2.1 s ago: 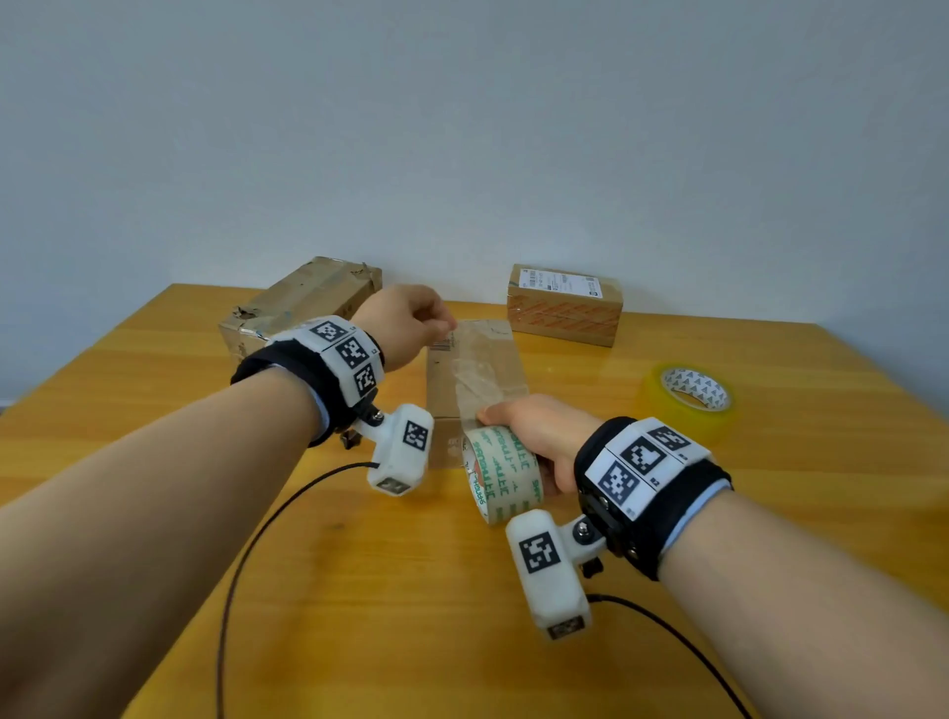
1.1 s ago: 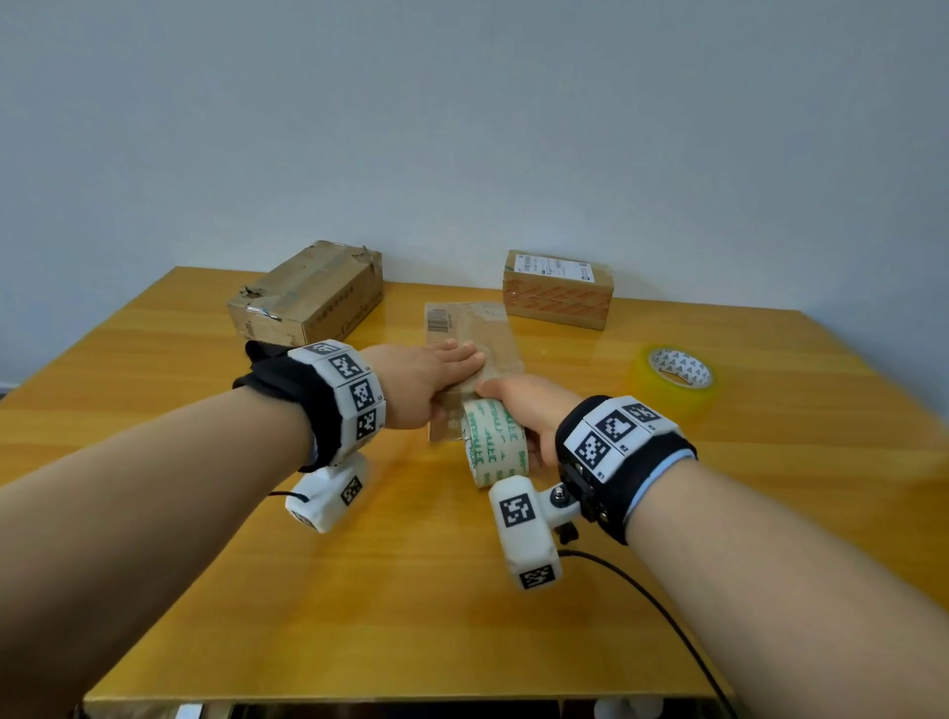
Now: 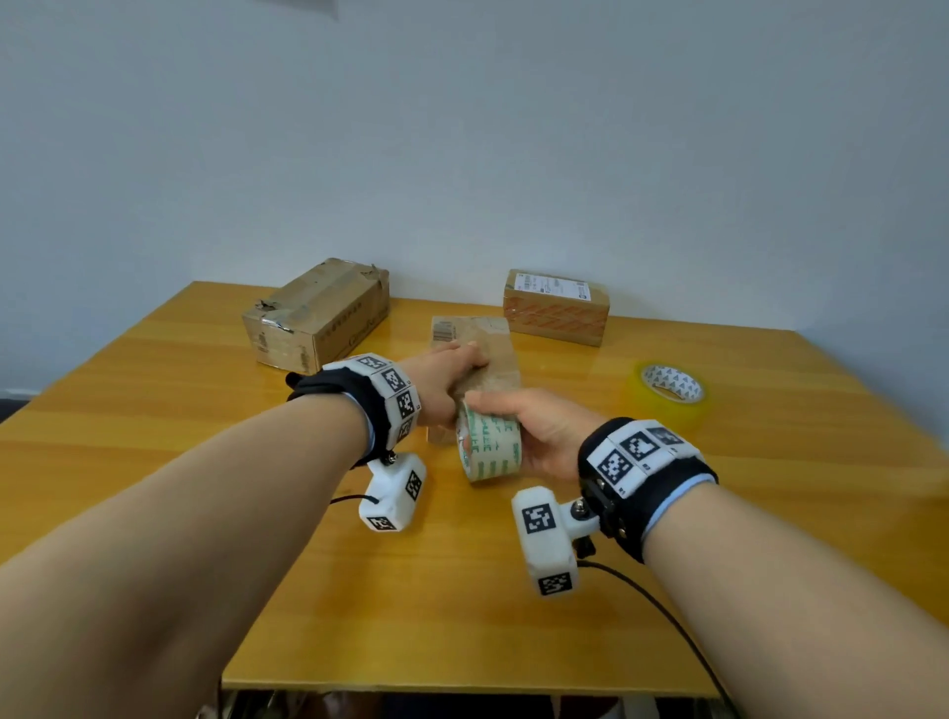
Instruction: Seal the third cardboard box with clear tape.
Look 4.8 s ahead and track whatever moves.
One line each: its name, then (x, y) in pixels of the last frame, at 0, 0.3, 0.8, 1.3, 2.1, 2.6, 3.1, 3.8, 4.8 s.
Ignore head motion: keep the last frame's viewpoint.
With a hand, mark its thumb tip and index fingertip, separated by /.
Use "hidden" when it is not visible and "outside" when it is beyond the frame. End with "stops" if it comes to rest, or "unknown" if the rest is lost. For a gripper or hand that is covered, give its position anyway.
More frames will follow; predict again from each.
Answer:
small cardboard box printed 8.2: (474, 371) (501, 381) (500, 391) (472, 372) (473, 353) (465, 388) (464, 406) (472, 417) (481, 405)
clear tape roll with green print: (489, 442) (516, 289) (515, 279) (526, 329) (499, 394) (476, 351) (453, 332) (505, 391) (527, 490)
left hand: (464, 421)/(486, 357) (481, 354)/(493, 345) (525, 386)/(476, 299) (483, 366)/(468, 277) (487, 329)/(462, 275) (430, 319)/(433, 324) (428, 361)/(427, 288) (437, 384)/(442, 328) (447, 383)/(470, 350)
right hand: (463, 402)/(462, 416) (536, 243)/(514, 259) (537, 228)/(509, 266) (535, 259)/(521, 293) (496, 336)/(493, 370) (476, 318)/(469, 335) (456, 318)/(450, 329) (486, 337)/(489, 359) (498, 429)/(508, 448)

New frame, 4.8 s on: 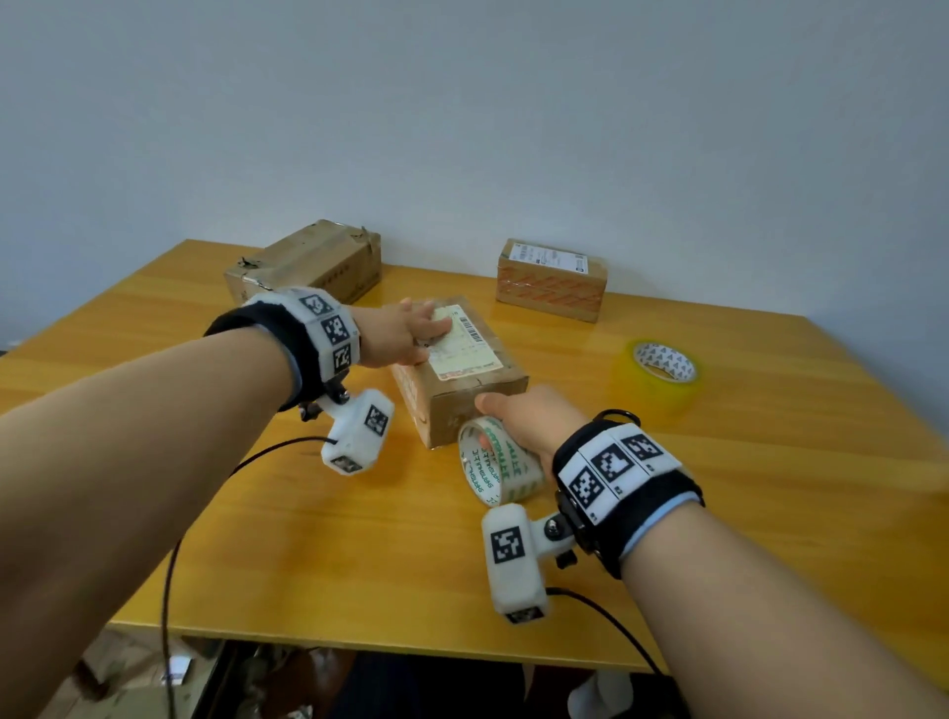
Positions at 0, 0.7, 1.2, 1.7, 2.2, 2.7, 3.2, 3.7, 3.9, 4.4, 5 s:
small cardboard box printed 8.2: (460, 374) (448, 362) (450, 370) (473, 358) (470, 345) (442, 273) (458, 345) (450, 370) (443, 383) (446, 403) (452, 423)
clear tape roll with green print: (500, 461) (496, 458) (494, 456) (483, 256) (491, 232) (519, 272) (512, 346) (479, 323) (454, 316) (443, 331) (449, 323)
left hand: (424, 348)/(451, 317) (457, 416)/(502, 357) (447, 405)/(475, 343) (437, 307)/(475, 290) (506, 330)/(442, 220) (471, 276)/(441, 183) (480, 287)/(440, 246) (441, 282)/(448, 276) (415, 293)/(424, 301) (406, 351)/(431, 325) (428, 374)/(423, 350)
right hand: (473, 397)/(483, 417) (472, 396)/(480, 394) (471, 407)/(473, 425) (502, 185)/(483, 230) (514, 162)/(487, 221) (513, 172)/(498, 231) (495, 265)/(491, 316) (472, 249)/(467, 299) (465, 284)/(458, 302) (452, 301)/(449, 317) (454, 367)/(461, 350)

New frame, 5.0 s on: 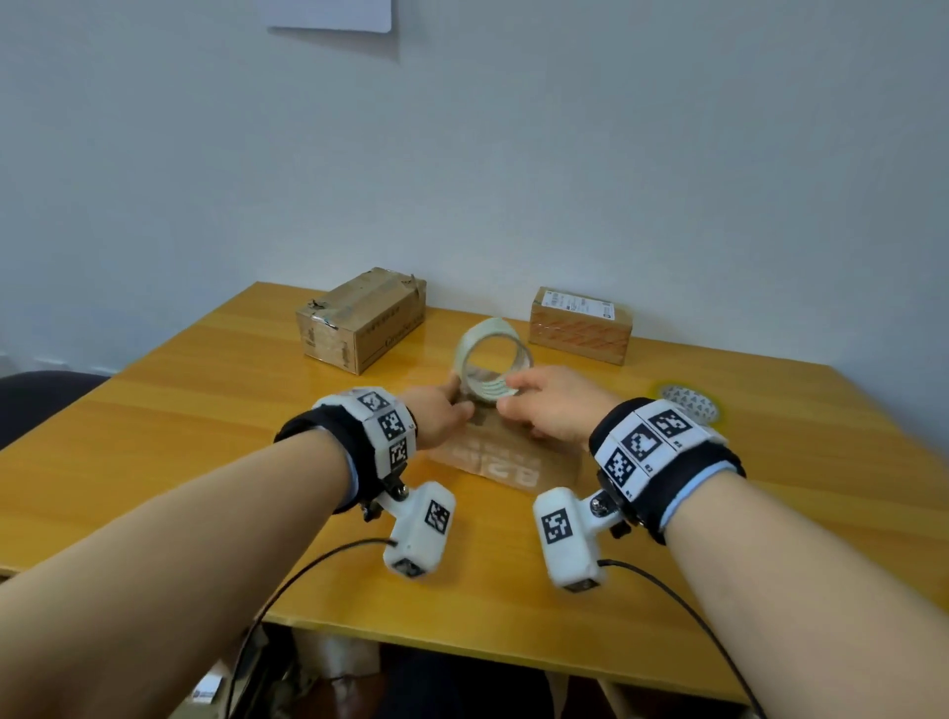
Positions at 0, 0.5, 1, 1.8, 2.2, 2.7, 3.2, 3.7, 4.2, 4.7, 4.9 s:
small cardboard box printed 8.2: (501, 442) (524, 450) (511, 459) (579, 462) stops
clear tape roll with green print: (492, 360) (509, 385) (514, 387) (540, 384) (537, 382) (537, 380) (537, 378) (551, 369) (552, 368) (554, 359) (536, 342)
black-handled scissors: hidden hidden hidden hidden (606, 439) (626, 453) (643, 444) (638, 460) (627, 446) (633, 450) (642, 450)
left hand: (473, 404)/(466, 383) (472, 420)/(490, 361) (502, 450)/(462, 389) (541, 431)/(544, 392) (530, 425)/(539, 407) (534, 419)/(540, 404) (533, 416)/(542, 402) (544, 415)/(562, 398) (547, 409)/(565, 392) (556, 398)/(565, 379) (548, 376)/(552, 359)
right hand: (497, 398)/(501, 384) (503, 416)/(514, 403) (497, 394)/(491, 386) (548, 371)/(537, 383) (618, 451)/(611, 453) (657, 471)/(656, 469) (643, 475)/(630, 445) (626, 488)/(619, 456) (621, 473)/(612, 444) (616, 479)/(614, 447) (628, 481)/(620, 441)

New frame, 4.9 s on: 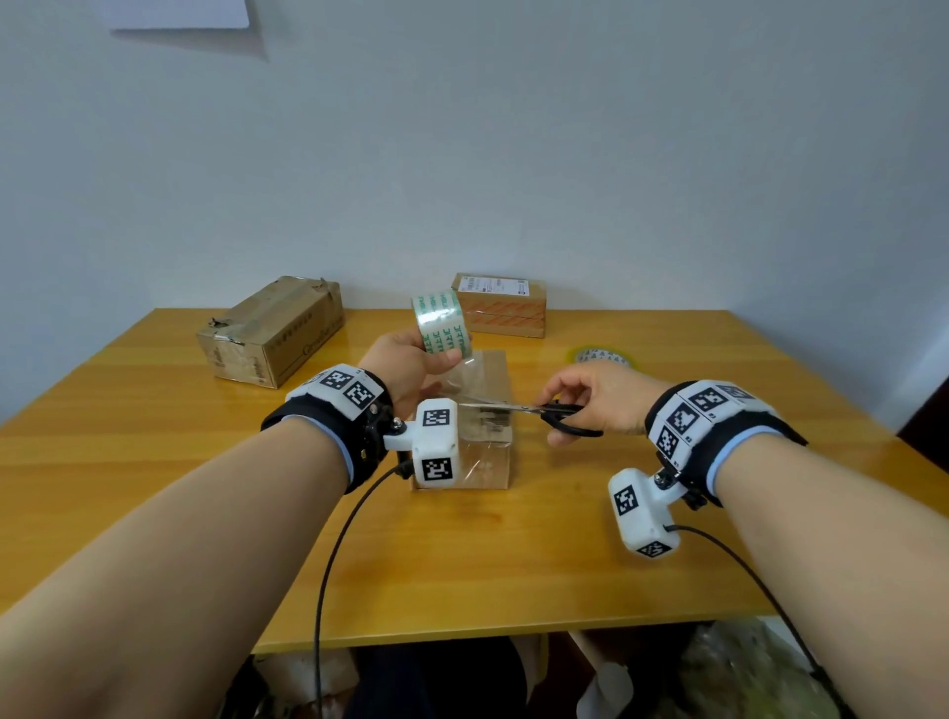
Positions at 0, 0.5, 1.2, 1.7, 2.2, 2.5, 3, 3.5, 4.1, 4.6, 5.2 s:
clear tape roll with green print: (442, 326) (421, 333) (398, 341) (402, 343) (396, 330) (424, 321) (488, 320) (503, 370) (452, 354) (444, 320) (545, 365)
black-handled scissors: (540, 411) (566, 442) hidden hidden (527, 433) stops
left hand: (457, 358)/(461, 341) (445, 364)/(452, 343) (442, 373)/(456, 355) (445, 373)/(457, 356) (443, 355)/(449, 341) (449, 311)/(462, 321) (452, 302)/(459, 328) (489, 339)/(499, 329) (486, 344)/(475, 305) (478, 333)/(453, 282) (475, 400)/(420, 359)
right hand: (544, 444)/(534, 408) (570, 468)/(584, 449) (447, 393)/(514, 362) (465, 397)/(496, 362) (476, 315)/(473, 341) (482, 308)/(468, 329) (510, 321)/(493, 314) (515, 332)/(505, 346) (482, 310)/(484, 317) (483, 307)/(498, 319) (566, 359)/(578, 372)

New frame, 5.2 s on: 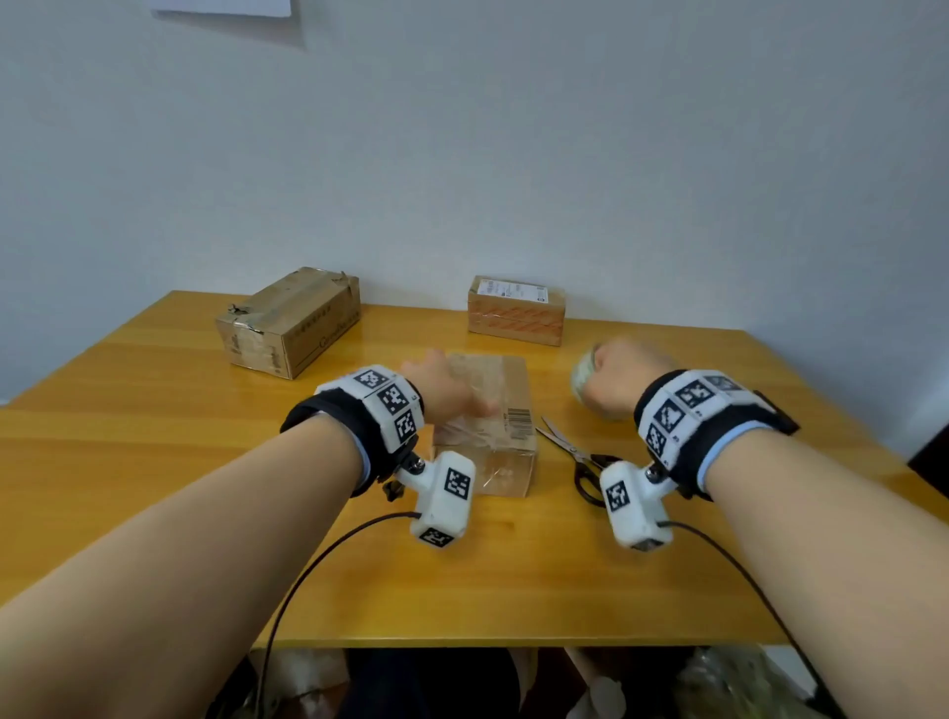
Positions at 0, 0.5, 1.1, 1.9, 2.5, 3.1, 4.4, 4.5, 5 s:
small cardboard box printed 8.2: (486, 422) (484, 425) (478, 425) (454, 416) (462, 415) (462, 389) (460, 436) (446, 455) (422, 456)
clear tape roll with green print: (589, 379) (590, 424) stops
left hand: (496, 406)/(441, 360) (479, 387)/(461, 407) (483, 422)/(470, 402) (465, 462)/(436, 351) (461, 464)/(456, 361) (475, 430)/(428, 305) (436, 470)/(382, 341) (419, 485)/(387, 355) (426, 474)/(409, 367)
right hand: (589, 371)/(600, 385) (486, 376)/(509, 373) (492, 407)/(497, 378) (445, 351)/(469, 356) (472, 350)/(486, 348) (470, 266)/(456, 303) (449, 349)/(455, 381) (443, 367)/(441, 388) (421, 392)/(439, 387)

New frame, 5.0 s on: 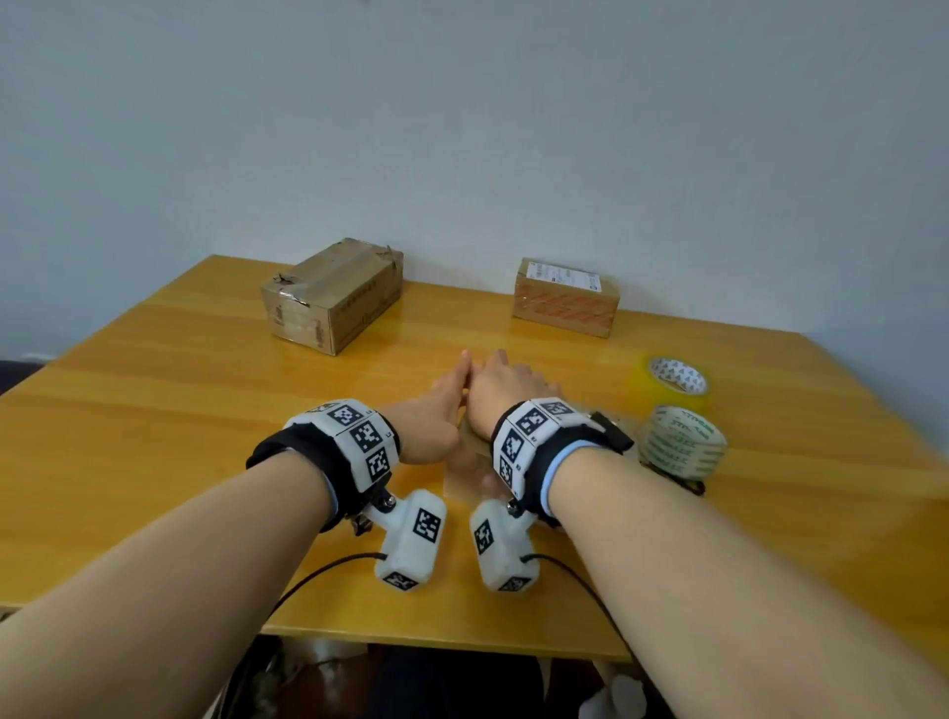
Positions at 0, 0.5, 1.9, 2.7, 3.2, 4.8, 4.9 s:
small cardboard box printed 8.2: (482, 452) (508, 454) (542, 405) (511, 388) (482, 394) (464, 284) (460, 282)
left hand: (481, 469)/(463, 353) (483, 482)/(458, 352) (563, 463)/(507, 296) (509, 434)/(524, 336) (485, 427)/(490, 331) unknown
right hand: (476, 381)/(492, 376) (498, 373)/(534, 366) (554, 265)/(548, 314) (548, 272)/(526, 325) (534, 348)/(535, 375) (494, 298)/(505, 267) (500, 297)/(518, 257)

